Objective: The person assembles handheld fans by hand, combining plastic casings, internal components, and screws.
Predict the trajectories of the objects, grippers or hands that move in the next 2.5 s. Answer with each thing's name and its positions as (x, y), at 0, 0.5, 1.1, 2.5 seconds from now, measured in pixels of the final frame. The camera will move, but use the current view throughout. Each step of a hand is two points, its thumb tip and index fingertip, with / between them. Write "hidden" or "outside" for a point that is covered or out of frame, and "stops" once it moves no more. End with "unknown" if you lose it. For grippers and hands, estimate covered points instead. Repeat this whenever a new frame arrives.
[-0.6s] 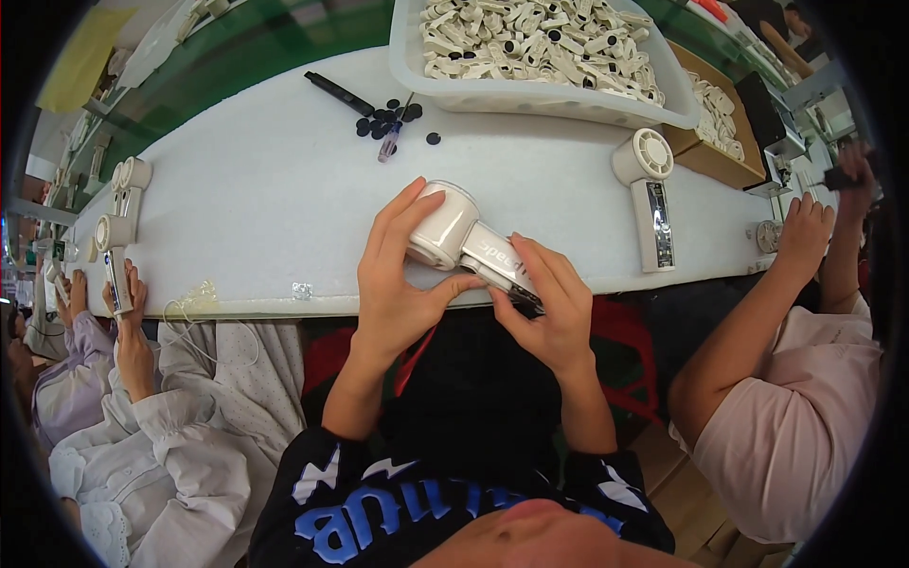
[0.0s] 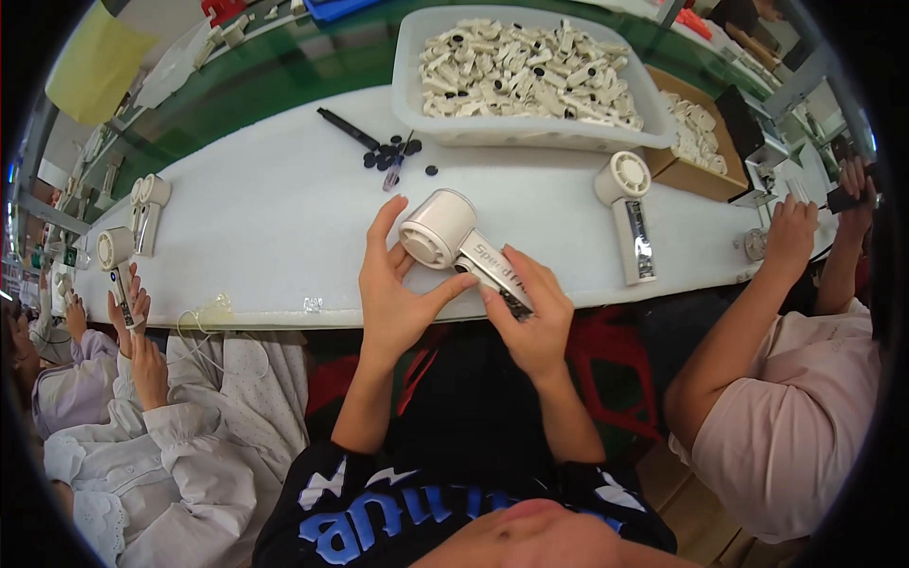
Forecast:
white handheld fan: (466, 250) (234, 244) stops
white handheld fan with open handle: (629, 213) (625, 201) (473, 238) (470, 235)
small white cover piece with black button: hidden hidden (585, 116) (491, 249)
left hand: (472, 283)/(412, 199) (247, 227)/(201, 196) (469, 212)/(434, 180) (446, 208)/(435, 184)
right hand: (484, 294)/(503, 249) (626, 232)/(652, 221) (558, 121)/(569, 104) (500, 270)/(501, 244)

